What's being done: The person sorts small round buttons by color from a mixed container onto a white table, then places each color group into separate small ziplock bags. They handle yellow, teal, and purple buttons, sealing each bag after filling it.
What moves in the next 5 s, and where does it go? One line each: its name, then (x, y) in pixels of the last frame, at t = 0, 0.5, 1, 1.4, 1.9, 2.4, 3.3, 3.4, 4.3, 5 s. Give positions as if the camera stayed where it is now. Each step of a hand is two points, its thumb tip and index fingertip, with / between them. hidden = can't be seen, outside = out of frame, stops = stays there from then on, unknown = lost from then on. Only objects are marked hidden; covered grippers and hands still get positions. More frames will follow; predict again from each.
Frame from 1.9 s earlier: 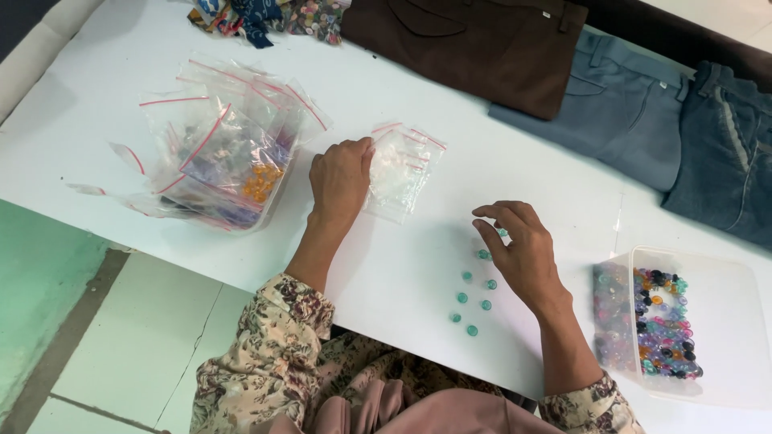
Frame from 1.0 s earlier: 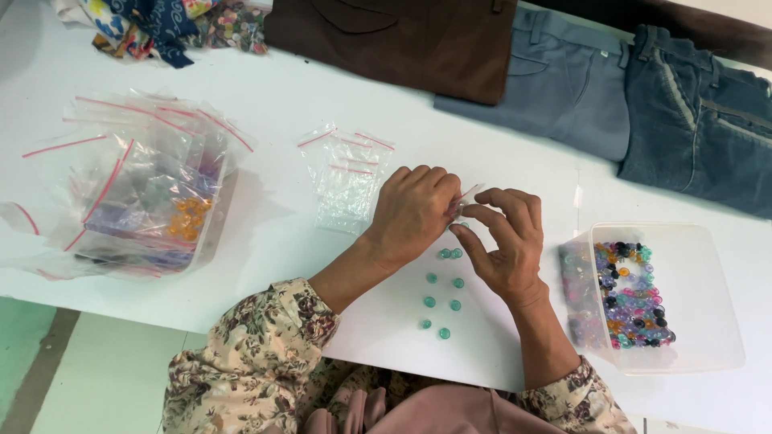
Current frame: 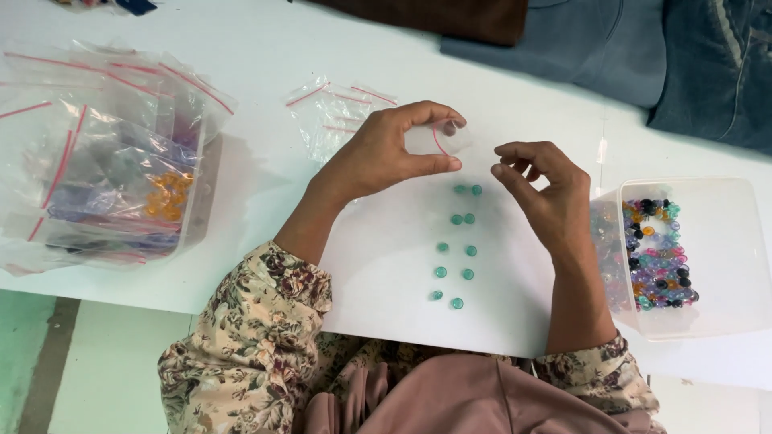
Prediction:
small clear ziplock bag: (444, 140) (452, 156) (457, 170) (452, 169) (451, 157) (455, 170) (456, 165) (456, 166) (465, 184) (460, 190)
teal button: (460, 189) (461, 178) (462, 167) (429, 163) hidden hidden hidden hidden hidden hidden
teal button: (476, 189) (484, 183) (493, 176) hidden hidden hidden hidden hidden hidden hidden
teal button: (456, 219) (456, 219) (456, 219) (456, 219) (455, 219) (494, 178) hidden hidden hidden hidden
teal button: (443, 247) (443, 247) (443, 247) (443, 247) (443, 247) (443, 247) (443, 247) (443, 247) (510, 198) hidden
teal button: (470, 251) (470, 251) (470, 251) (470, 251) (470, 251) (470, 251) (470, 251) (470, 251) hidden (489, 196)
left hand: (456, 172)/(460, 122) (462, 188)/(468, 139) (468, 202)/(474, 151) (470, 203)/(475, 150) (457, 187)/(465, 144) (465, 205)/(472, 152) (467, 195)/(476, 151) (469, 197)/(477, 149) (473, 222)/(484, 167) (472, 225)/(481, 176)
right hand: (494, 168)/(502, 153) (462, 197)/(462, 184) (482, 178)/(487, 159) (484, 179)/(491, 160) (462, 228)/(452, 211) (486, 189)/(493, 167) (491, 215)/(494, 196) (482, 242)/(478, 222) (508, 208)/(514, 189) (489, 199)/(493, 181)

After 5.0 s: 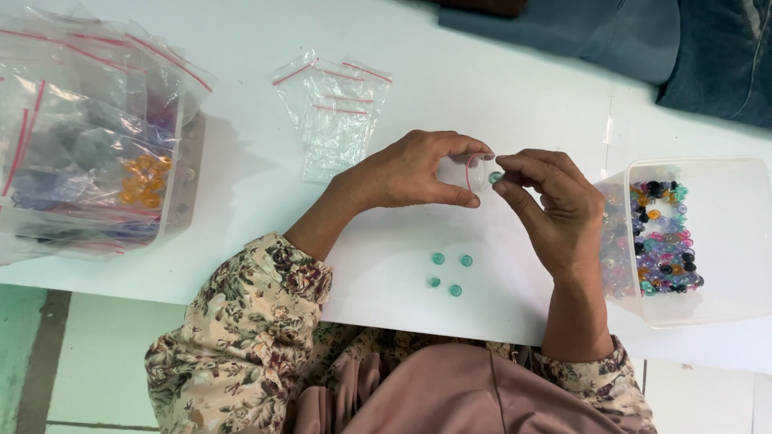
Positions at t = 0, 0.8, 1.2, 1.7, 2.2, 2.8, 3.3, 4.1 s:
teal button: (438, 258) (437, 261) (509, 206) hidden hidden hidden hidden hidden
teal button: (466, 260) hidden hidden (508, 184) hidden hidden hidden hidden
teal button: (434, 282) (434, 282) (434, 282) (434, 282) (434, 282) (473, 258) hidden hidden
teal button: (455, 291) (455, 291) (455, 291) (455, 291) (455, 291) (478, 261) (495, 168) hidden
left hand: (477, 210)/(487, 157) (473, 204)/(486, 150) (478, 206)/(492, 156) (478, 214)/(491, 161) (473, 206)/(486, 153) (476, 207)/(487, 153) (473, 209)/(484, 153) (480, 174)/(508, 166)
right hand: (495, 182)/(500, 162) (440, 265)/(436, 250) (509, 212)/(511, 197) (499, 185)/(502, 164) (468, 287)/(469, 245) (466, 268)/(458, 255) (487, 170)/(488, 155) (519, 167)/(520, 125)

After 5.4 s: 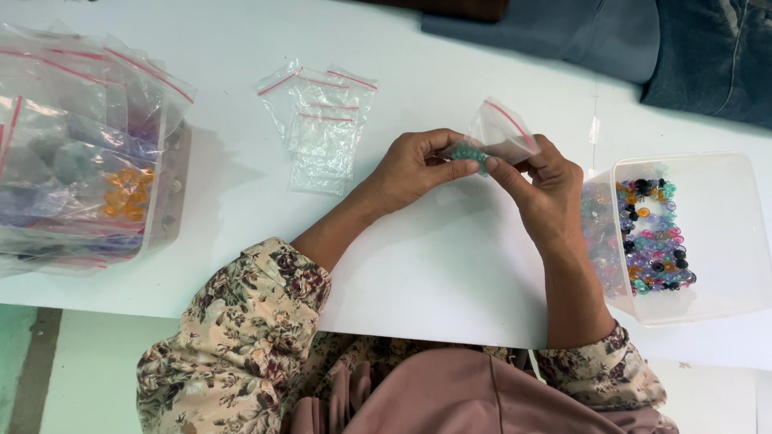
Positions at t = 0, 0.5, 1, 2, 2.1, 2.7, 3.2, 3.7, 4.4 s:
small clear ziplock bag: (495, 136) (497, 157) (500, 148) (495, 134) (489, 129) (488, 148) (487, 144) (478, 148) (481, 159)
left hand: (478, 170)/(481, 157) (477, 180)/(472, 171) (478, 165)/(478, 165) (476, 163)/(469, 166) (474, 158)/(465, 167) (478, 161)/(475, 165) (479, 161)/(475, 154) (471, 148)/(466, 153) (474, 159)/(476, 149)
right hand: (486, 162)/(497, 155) (494, 152)/(504, 132) (487, 155)/(492, 146) (491, 149)/(490, 162) (494, 146)/(487, 151) (501, 148)/(503, 147) (494, 150)/(495, 155) (478, 159)/(486, 166) (486, 156)/(486, 156)

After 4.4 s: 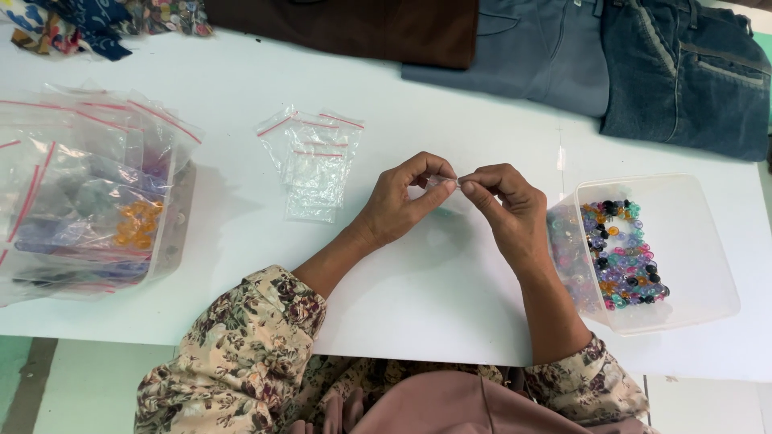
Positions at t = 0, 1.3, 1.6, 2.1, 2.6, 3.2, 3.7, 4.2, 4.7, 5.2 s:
small clear ziplock bag: (456, 184) (202, 208) (154, 235) (141, 238) (146, 234) (117, 265) stops
left hand: (453, 186)/(454, 177) (60, 316)/(58, 298) (80, 292)/(81, 276) (131, 274)/(99, 256) (150, 267)/(96, 224) (299, 250)/(287, 222) (624, 317)/(590, 311) (609, 222)/(601, 225) (595, 231)/(597, 233) (552, 219)/(564, 206)
right hand: (463, 183)/(463, 183) (195, 216)/(201, 223) (135, 251)/(129, 229) (145, 257)/(96, 206) (149, 256)/(83, 199) (354, 249)/(338, 210) (655, 315)/(620, 320) (687, 245)/(660, 231) (627, 256)/(618, 240) (610, 234)/(616, 210)

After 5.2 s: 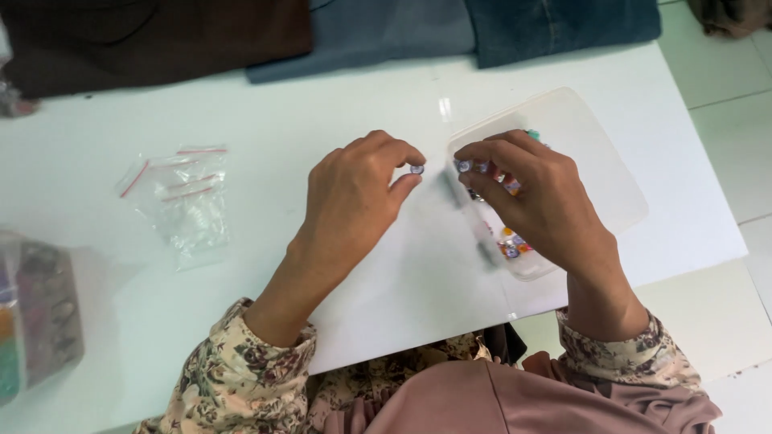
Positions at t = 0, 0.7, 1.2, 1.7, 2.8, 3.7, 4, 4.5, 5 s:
purple button: (416, 170) (320, 193) stops
purple button: (463, 166) (339, 192) stops
left hand: (409, 182)/(414, 165) (318, 198)/(316, 186) (432, 161)/(441, 150) (476, 162)/(477, 171) (327, 230)/(320, 219) (492, 167)/(495, 172) (489, 159)/(493, 163) (497, 156)/(502, 153) (345, 225)/(339, 211)
right hand: (468, 179)/(463, 153) (353, 195)/(349, 186) (484, 176)/(481, 169) (517, 196)/(509, 184) (353, 221)/(346, 209) (545, 173)/(537, 162) (535, 192)/(526, 179) (535, 180)/(524, 170) (441, 230)/(426, 214)

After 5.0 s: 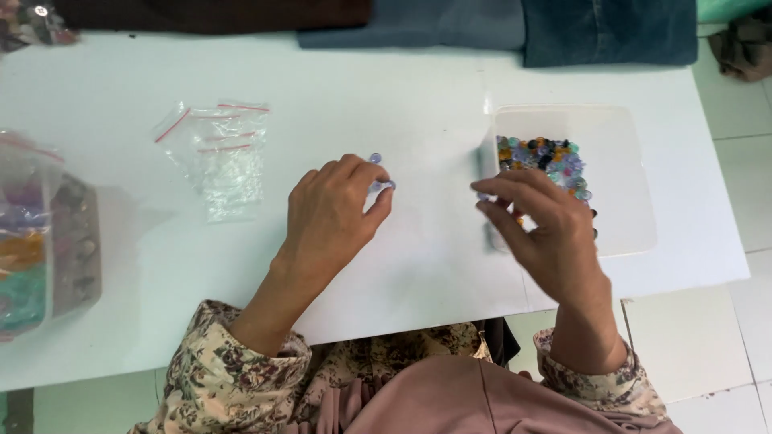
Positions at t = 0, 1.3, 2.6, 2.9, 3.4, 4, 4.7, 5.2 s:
purple button: (387, 184) (366, 219) stops
purple button: (482, 197) (381, 220) stops
purple button: hidden hidden hidden hidden hidden hidden (365, 269) (350, 276)
purple button: hidden hidden hidden hidden hidden hidden (424, 266) (375, 275)
left hand: (386, 193)/(380, 180) (507, 214)/(511, 220) (366, 247)/(360, 243) (373, 243)/(369, 238) (524, 171)/(531, 178) (516, 145)/(525, 164) (371, 274)/(368, 262) (338, 269)/(333, 253)
right hand: (483, 206)/(473, 188) (544, 213)/(536, 204) (397, 244)/(392, 238) (393, 248)/(389, 237) (577, 167)/(567, 158) (561, 171)/(551, 177) (432, 273)/(426, 260) (371, 263)/(369, 246)

